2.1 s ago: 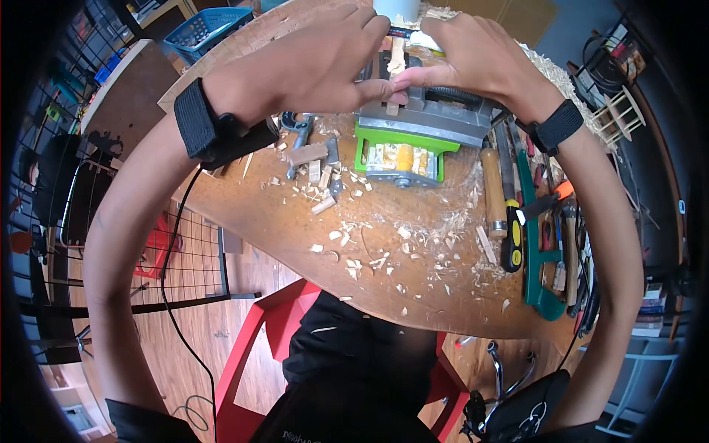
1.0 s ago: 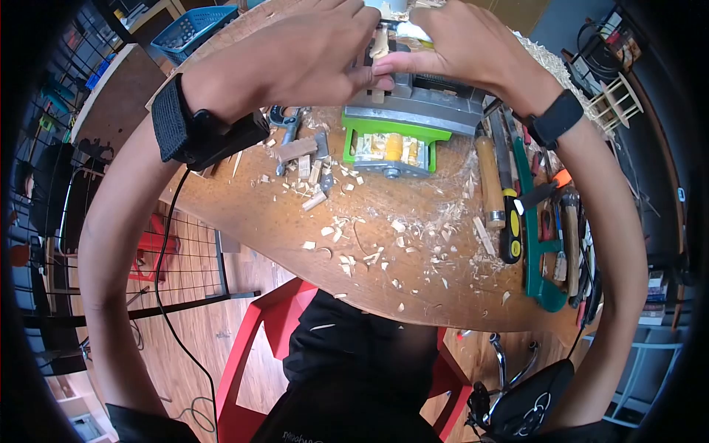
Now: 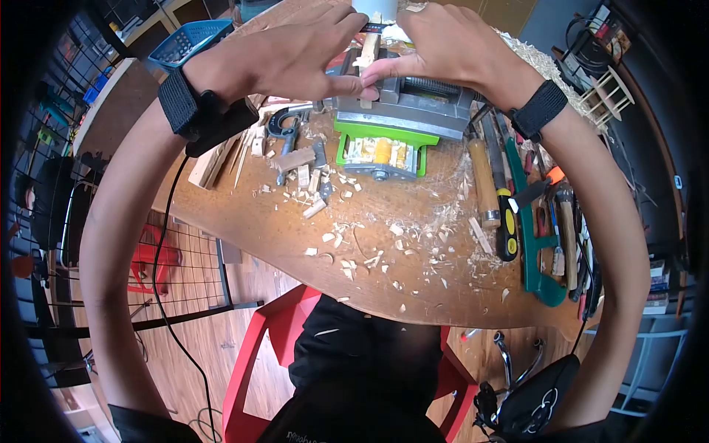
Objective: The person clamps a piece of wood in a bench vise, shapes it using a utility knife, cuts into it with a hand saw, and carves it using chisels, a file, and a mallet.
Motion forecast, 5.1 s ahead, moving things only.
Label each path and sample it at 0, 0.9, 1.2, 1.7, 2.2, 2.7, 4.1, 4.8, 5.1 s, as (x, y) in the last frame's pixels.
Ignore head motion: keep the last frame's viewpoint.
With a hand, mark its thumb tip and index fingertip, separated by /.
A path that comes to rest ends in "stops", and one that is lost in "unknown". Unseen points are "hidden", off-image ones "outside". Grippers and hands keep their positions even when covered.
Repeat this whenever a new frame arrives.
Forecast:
yellow utility knife with white-wrapped neck: (395, 33) (394, 49) (393, 44) (391, 48) (392, 51) (392, 43) (393, 42) (389, 48) (393, 43)
left hand: (370, 82)/(371, 21) (372, 85)/(362, 28) (374, 88)/(361, 20) (361, 87)/(367, 31) (369, 85)/(355, 46) (371, 89)/(351, 42) (386, 90)/(355, 44) (361, 87)/(361, 40) (353, 79)/(359, 29)
right hand: (373, 75)/(420, 34) (367, 71)/(421, 52) (369, 70)/(423, 55) (363, 77)/(403, 48) (366, 75)/(409, 48) (364, 78)/(413, 43) (367, 75)/(410, 42) (372, 72)/(406, 53) (374, 66)/(411, 46)

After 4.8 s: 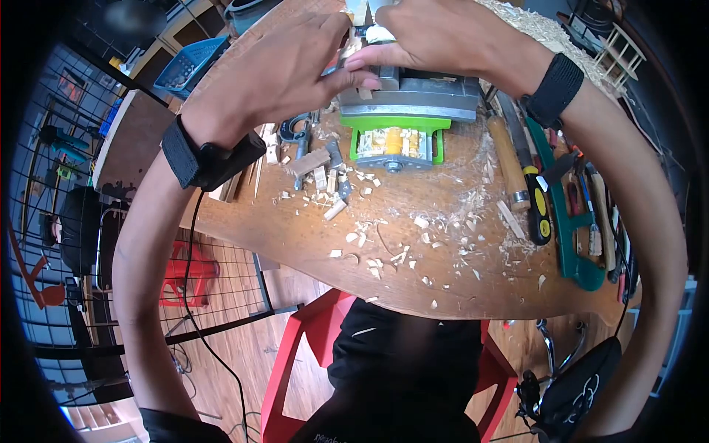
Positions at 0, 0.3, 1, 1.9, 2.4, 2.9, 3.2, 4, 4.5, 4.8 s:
left hand: (358, 79)/(349, 32) (349, 72)/(345, 21) (351, 80)/(338, 54) (341, 72)/(348, 31) (337, 65)/(344, 25) (354, 70)/(340, 37) (343, 66)/(347, 24) (343, 70)/(340, 37) (338, 67)/(331, 34) (344, 71)/(355, 19)
right hand: (364, 62)/(400, 36) (362, 55)/(401, 28) (358, 64)/(387, 42) (354, 59)/(404, 31) (353, 56)/(395, 31) (352, 58)/(391, 33) (354, 60)/(390, 28) (355, 57)/(406, 45) (351, 68)/(400, 34) (347, 63)/(387, 22)

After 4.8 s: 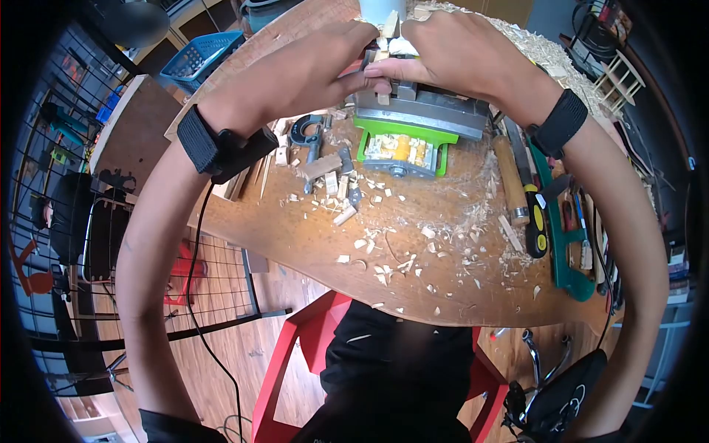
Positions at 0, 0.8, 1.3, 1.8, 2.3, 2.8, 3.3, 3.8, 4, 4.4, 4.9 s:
yellow utility knife with white-wrapped neck: (401, 47) (400, 56) (418, 46) (475, 49) (484, 60) (485, 58) (473, 53) (442, 20) outside (448, 48) (393, 26)
left hand: (372, 81)/(387, 32) (364, 80)/(367, 56) (365, 92)/outside (357, 93)/(388, 54) (373, 43)/(364, 42) (397, 41)/(383, 31) (412, 109)/(387, 28) (424, 108)/(398, 26) (415, 119)/(381, 30) (413, 125)/(361, 33) (388, 119)/(336, 31)
right hand: (377, 73)/(414, 38) (371, 75)/(411, 56) (398, 85)/(433, 39) (456, 85)/(464, 34) (465, 88)/(478, 72) (471, 82)/(482, 74) (446, 77)/(463, 58) (403, 34)/(434, 51) outside/(434, 32) (403, 42)/(435, 65) (404, 92)/(430, 15)

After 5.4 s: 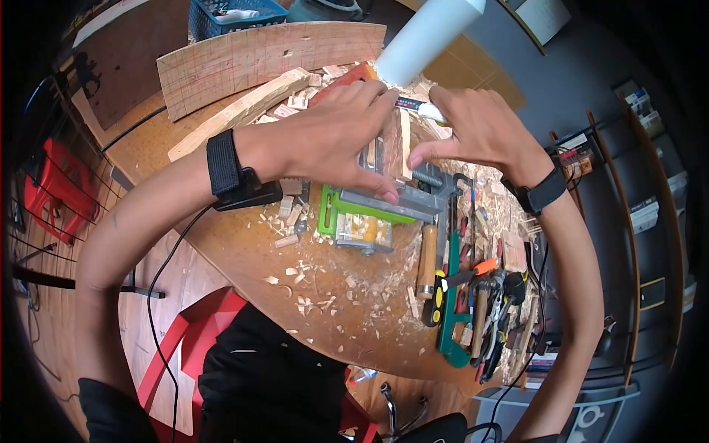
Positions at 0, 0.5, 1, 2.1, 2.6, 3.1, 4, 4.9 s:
yellow utility knife with white-wrapped neck: (431, 112) (424, 105) (421, 118) (422, 130) (420, 127) (418, 144) (421, 126) (424, 178)
left hand: (387, 201)/(394, 91) (384, 196)/(389, 93) (392, 194)/(381, 116) (393, 195)/(394, 110) (388, 187)/(390, 110) (392, 188)/(391, 127) (389, 181)/(394, 108) (388, 180)/(386, 166)
right hand: (409, 167)/(453, 115) (405, 156)/(443, 107) (402, 170)/(439, 115) (409, 183)/(441, 119) (402, 185)/(442, 117) (398, 181)/(440, 132) (401, 185)/(444, 121) (395, 189)/(423, 158)

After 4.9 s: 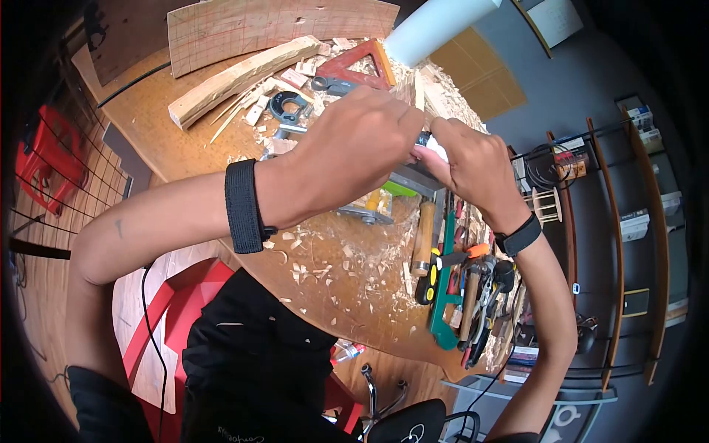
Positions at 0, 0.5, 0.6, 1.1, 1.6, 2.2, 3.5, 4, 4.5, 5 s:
yellow utility knife with white-wrapped neck: (436, 147) (435, 113) (436, 123) (438, 119) (437, 122) (436, 134) (438, 135) (439, 139) (442, 125) (433, 123)
left hand: (402, 145)/(402, 130) (400, 148)/(414, 89) (396, 155)/(411, 103) (403, 152)/(407, 100) (404, 152)/(410, 99) (404, 152)/(409, 116) (404, 155)/(403, 124) (407, 149)/(402, 126) (400, 148)/(412, 101) (392, 138)/(422, 90)
right hand: (406, 156)/(436, 130) (407, 151)/(444, 105) (405, 154)/(440, 110) (413, 150)/(453, 112) (415, 149)/(450, 112) (415, 151)/(446, 121) (416, 150)/(452, 121) (415, 157)/(447, 129) (411, 151)/(446, 119) (398, 142)/(431, 107)

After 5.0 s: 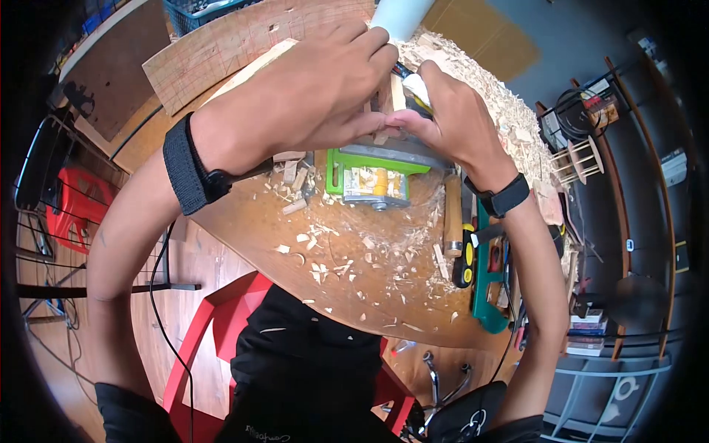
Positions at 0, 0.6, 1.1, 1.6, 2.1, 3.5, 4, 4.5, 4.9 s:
yellow utility knife with white-wrapped neck: (417, 87) (416, 107) (423, 102) (415, 109) (414, 119) (415, 120) (430, 97) (423, 78) (419, 76)
left hand: (374, 115)/(388, 55) (372, 109)/(391, 75) (374, 114)/(400, 61) (381, 113)/(401, 69) (373, 108)/(392, 72) (393, 128)/(407, 90) (392, 128)/(414, 59) (377, 121)/(403, 43) (370, 118)/(392, 49)
right hand: (383, 117)/(415, 72) (385, 117)/(407, 93) (388, 119)/(427, 83) (393, 117)/(417, 109) (390, 119)/(412, 125) (397, 129)/(408, 120) (404, 122)/(433, 91) (389, 134)/(436, 74) (393, 129)/(428, 67)

